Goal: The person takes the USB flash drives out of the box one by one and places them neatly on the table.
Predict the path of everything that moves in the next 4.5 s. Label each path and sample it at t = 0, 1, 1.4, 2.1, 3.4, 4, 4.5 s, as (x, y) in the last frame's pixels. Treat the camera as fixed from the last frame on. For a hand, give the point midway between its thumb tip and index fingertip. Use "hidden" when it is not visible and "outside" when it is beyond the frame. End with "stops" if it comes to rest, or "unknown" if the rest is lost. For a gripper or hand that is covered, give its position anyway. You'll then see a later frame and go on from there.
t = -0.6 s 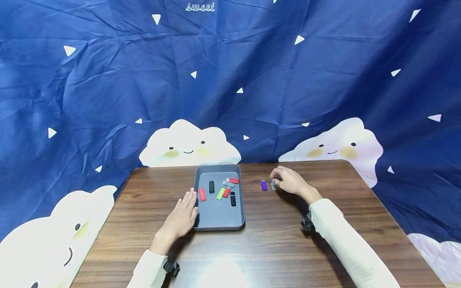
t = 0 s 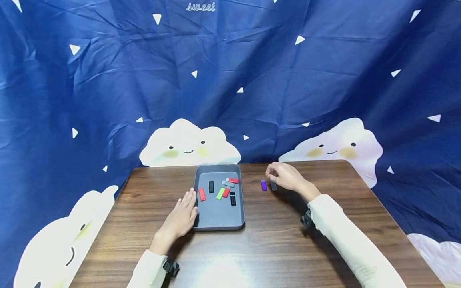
right hand: (273, 176) (261, 173) (252, 172) (241, 174) (229, 172) (229, 174) (229, 176)

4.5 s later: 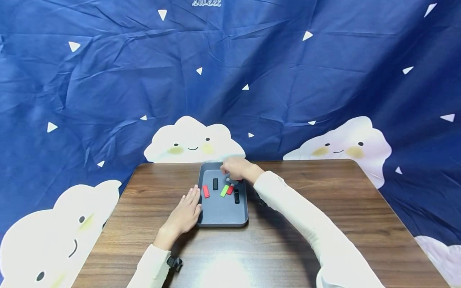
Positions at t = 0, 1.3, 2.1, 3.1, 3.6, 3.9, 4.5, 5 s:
grey USB flash drive: (232, 182) (231, 181) (231, 181) (230, 179) (229, 178) (230, 178) (233, 175) (241, 173)
right hand: (234, 175) (237, 181) (237, 181) (237, 179) (233, 179) (233, 180) (236, 177) (245, 173)

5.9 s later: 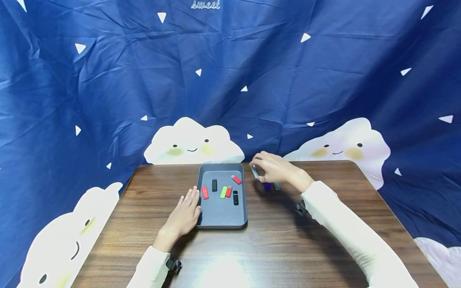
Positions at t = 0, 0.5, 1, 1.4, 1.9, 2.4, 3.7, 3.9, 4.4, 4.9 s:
grey USB flash drive: (255, 172) (261, 173) (265, 174) (271, 175) (276, 176) (281, 177) (286, 179) (287, 180) stops
right hand: (260, 172) (266, 172) (270, 173) (274, 174) (281, 175) (286, 177) (292, 177) (292, 178) (292, 180) (291, 182)

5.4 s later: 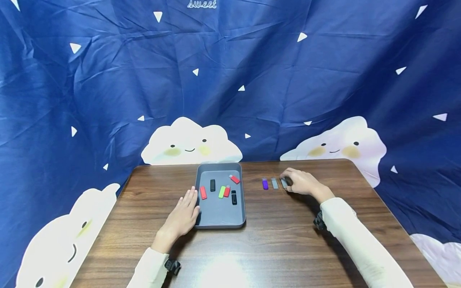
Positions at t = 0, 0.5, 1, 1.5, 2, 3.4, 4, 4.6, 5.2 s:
right hand: (289, 182) (288, 183) (288, 183) (289, 181) (290, 177) (261, 164) (249, 162) (241, 164) (236, 167)

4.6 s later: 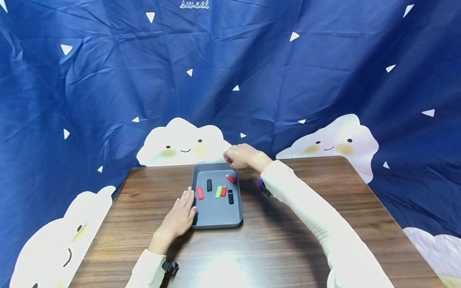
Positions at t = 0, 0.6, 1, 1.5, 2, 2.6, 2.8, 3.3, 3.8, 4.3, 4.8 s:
red USB flash drive: (231, 178) (231, 178) (231, 178) (231, 178) (231, 178) (232, 181) (231, 181) (227, 175) (226, 174) stops
right hand: (237, 164) (232, 167) (229, 168) (226, 172) (231, 173) (236, 176) (235, 176) (234, 179) stops

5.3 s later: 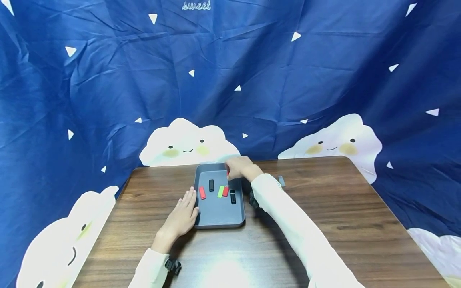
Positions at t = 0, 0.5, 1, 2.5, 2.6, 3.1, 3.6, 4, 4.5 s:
red USB flash drive: (228, 170) (230, 170) (231, 170) (239, 171) (240, 171) (247, 170) (253, 169) (259, 169) (266, 168)
right hand: (233, 174) (236, 173) (237, 173) (244, 173) (245, 173) (252, 171) (258, 171) (263, 170) (271, 170)

